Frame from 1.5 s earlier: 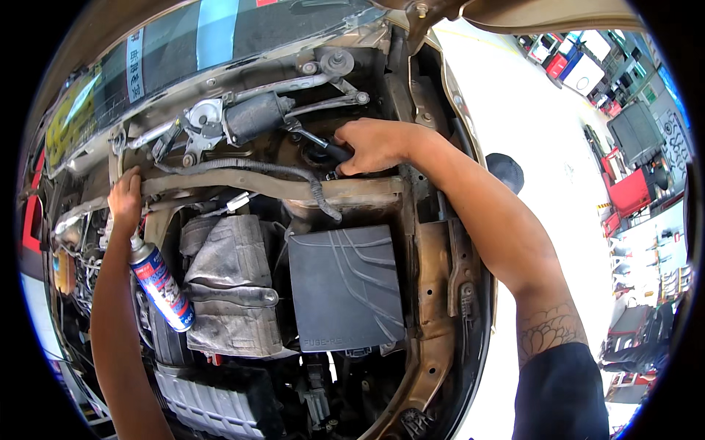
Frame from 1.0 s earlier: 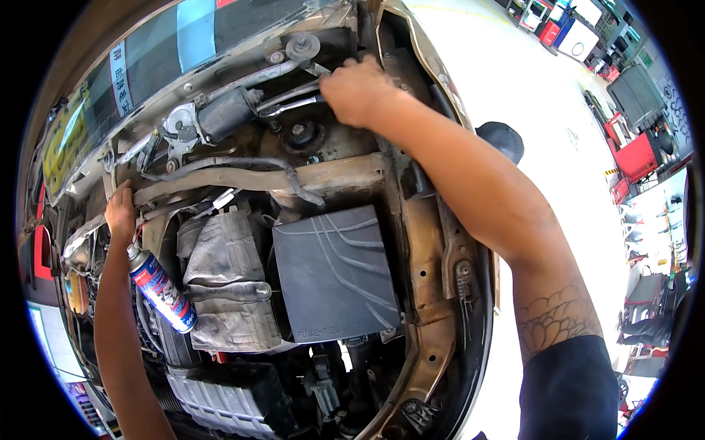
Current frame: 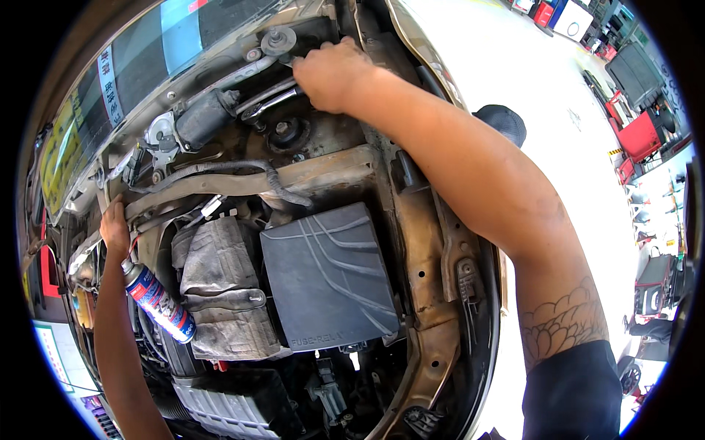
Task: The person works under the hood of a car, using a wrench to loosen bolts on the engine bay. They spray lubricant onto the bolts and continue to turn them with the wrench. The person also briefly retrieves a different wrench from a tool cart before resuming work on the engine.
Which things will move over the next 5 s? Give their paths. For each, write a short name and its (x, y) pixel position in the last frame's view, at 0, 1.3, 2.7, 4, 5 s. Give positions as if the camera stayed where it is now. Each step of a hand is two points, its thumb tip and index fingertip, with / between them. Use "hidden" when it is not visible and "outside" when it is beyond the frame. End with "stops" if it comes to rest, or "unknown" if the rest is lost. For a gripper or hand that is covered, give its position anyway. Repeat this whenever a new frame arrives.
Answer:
ratchet wrench with black grip: (290, 95) (300, 115) (290, 85) (272, 82) (268, 85)
right hand: (317, 93)/(317, 76) (296, 91)/(292, 76) (305, 90)/(302, 75) (300, 88)/(286, 79) (299, 92)/(289, 82)

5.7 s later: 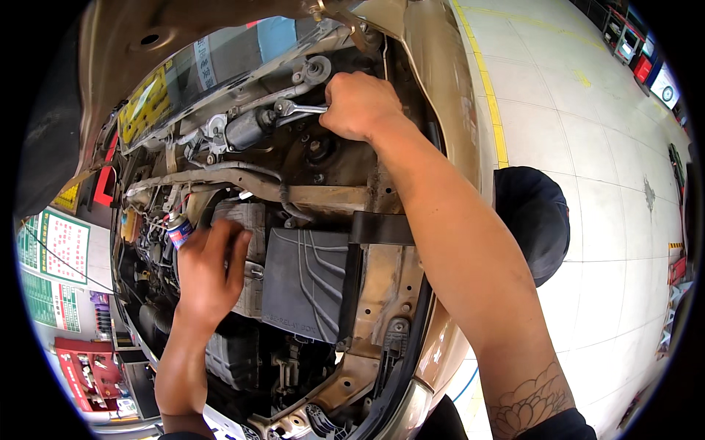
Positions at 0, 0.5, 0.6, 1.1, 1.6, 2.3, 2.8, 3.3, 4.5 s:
ratchet wrench with black grip: (319, 109) (324, 106) (324, 107) (335, 119) (342, 131) (389, 121) (379, 123) (392, 119) (398, 106)
left hand: (242, 238)/(237, 239) (246, 278)/(239, 251) (256, 274)/(247, 245) (260, 271)/(248, 240) (265, 266)/(256, 237) (270, 262)/(261, 235) (270, 263)/(262, 236) (270, 263)/(260, 237) (267, 268)/(256, 247)
right hand: (337, 118)/(337, 110) (335, 119)/(342, 103) (334, 119)/(342, 103) (346, 129)/(356, 115) (349, 148)/(364, 130) (392, 128)/(401, 145) (377, 140)/(396, 137) (403, 136)/(414, 126) (407, 105)/(420, 101)

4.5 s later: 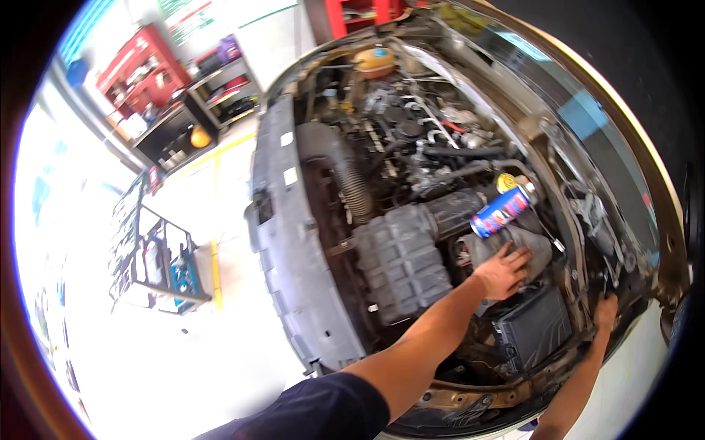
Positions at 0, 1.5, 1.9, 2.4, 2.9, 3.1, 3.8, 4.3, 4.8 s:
ratchet wrench with black grip: (605, 288) (114, 305) (116, 272) (141, 239) (163, 250) (173, 255) (211, 271) (204, 297) (174, 299)
short metal socket: hidden hidden (107, 272) (124, 260) (115, 263) (114, 262) hidden hidden hidden
long metal socket: hidden (124, 245) (124, 245) (124, 245) (124, 245) (124, 245) (130, 248) (133, 256) (141, 270)
left hand: (521, 286)/(530, 269) (87, 297)/(88, 302) (107, 273)/(108, 268) (123, 260)/(125, 260) (116, 263)/(116, 263) (114, 263)/(112, 263) (137, 255)/(137, 252) (140, 204)/(141, 200) (150, 267)/(160, 267)
right hand: (608, 295)/(610, 299) (110, 314)/(118, 312) (114, 271)/(119, 276) (137, 242)/(145, 243) (201, 261)/(209, 271) (195, 270)/(207, 281) (205, 270)/(214, 282) (198, 287)/(206, 302) (171, 290)/(174, 300)

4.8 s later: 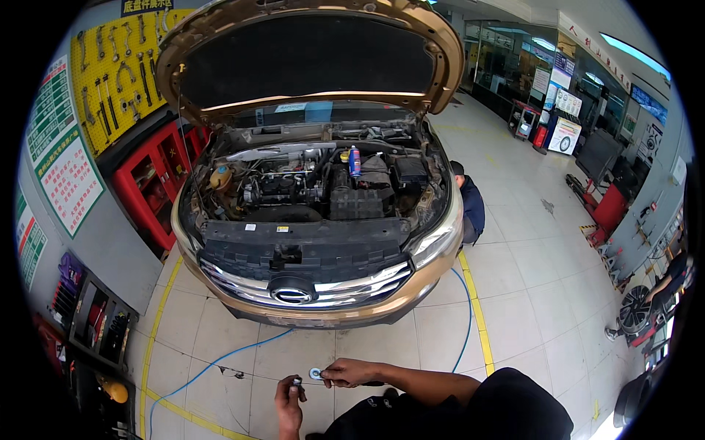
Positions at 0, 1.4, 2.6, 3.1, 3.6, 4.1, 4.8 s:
ratchet wrench with black grip: (334, 377) (470, 219) (413, 142) (405, 148) (418, 146) (412, 146) (418, 143)
long metal socket: (297, 382) (471, 210) (408, 143) stops
left hand: (295, 377)/(297, 371) (466, 221)/(464, 224) (336, 242)/(329, 238) (338, 239)/(328, 234) (352, 223)/(348, 214) (373, 201)/(374, 195) (387, 212)/(381, 211)
right hand: (325, 373)/(333, 387) (472, 213)/(468, 225) (415, 147)/(417, 148) (410, 155)/(410, 148) (423, 149)/(419, 144) (415, 152)/(419, 148) (418, 146)/(423, 146)

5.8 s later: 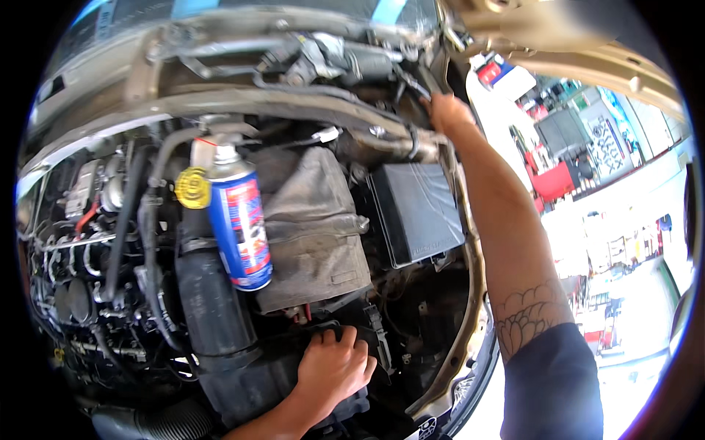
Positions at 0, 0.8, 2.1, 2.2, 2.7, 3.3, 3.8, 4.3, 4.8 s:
ratchet wrench with black grip: (423, 93) (433, 85) (431, 89) (428, 89) (425, 91) (425, 87) (421, 78) (418, 84) (429, 89)
left hand: (361, 357)/(346, 357) (365, 364)/(355, 358) (355, 378)/(350, 372) (355, 381)/(350, 372) (356, 370)/(351, 368) (363, 364)/(352, 363) (328, 385)/(318, 369) (334, 397)/(331, 386) (336, 386)/(332, 377)
right hand: (420, 98)/(432, 100) (429, 94)/(446, 92) (425, 98)/(441, 105) (428, 97)/(445, 103) (418, 100)/(435, 107) (417, 96)/(435, 103) (412, 87)/(422, 86) (415, 100)/(432, 108) (421, 92)/(440, 96)

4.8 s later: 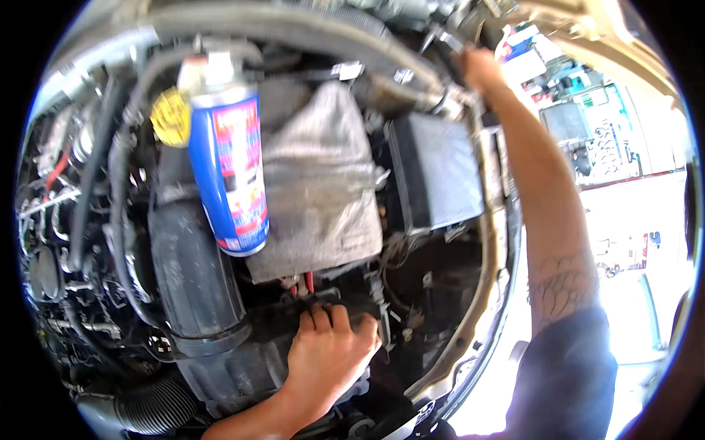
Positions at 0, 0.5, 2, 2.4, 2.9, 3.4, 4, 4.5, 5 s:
ratchet wrench with black grip: (458, 46) (456, 51) (438, 45) (433, 37) (439, 47) (464, 57) stops
blue lubricant spray can: (229, 163) (229, 163) (229, 163) (229, 163) (229, 163) (229, 163) (542, 121) (459, 118) (439, 117)
long metal socket: (427, 43) hidden (418, 45) (416, 46) (413, 47) (433, 42) stops
left hand: (362, 331)/(359, 319) (368, 346)/(368, 328) (365, 312)/(355, 302) (356, 303)/(341, 296) (353, 299)/(339, 292) (349, 297)/(333, 287) (342, 285)/(326, 278) (335, 288)/(319, 279) (335, 290)/(322, 283)
right hand: (451, 48)/(466, 56) (447, 52)/(464, 62) (441, 54)/(448, 48) (432, 57)/(430, 40) (442, 56)/(440, 48) (303, 100)/(330, 35) (570, 117)/(570, 96) (477, 90)/(495, 81) (474, 92)/(476, 98)

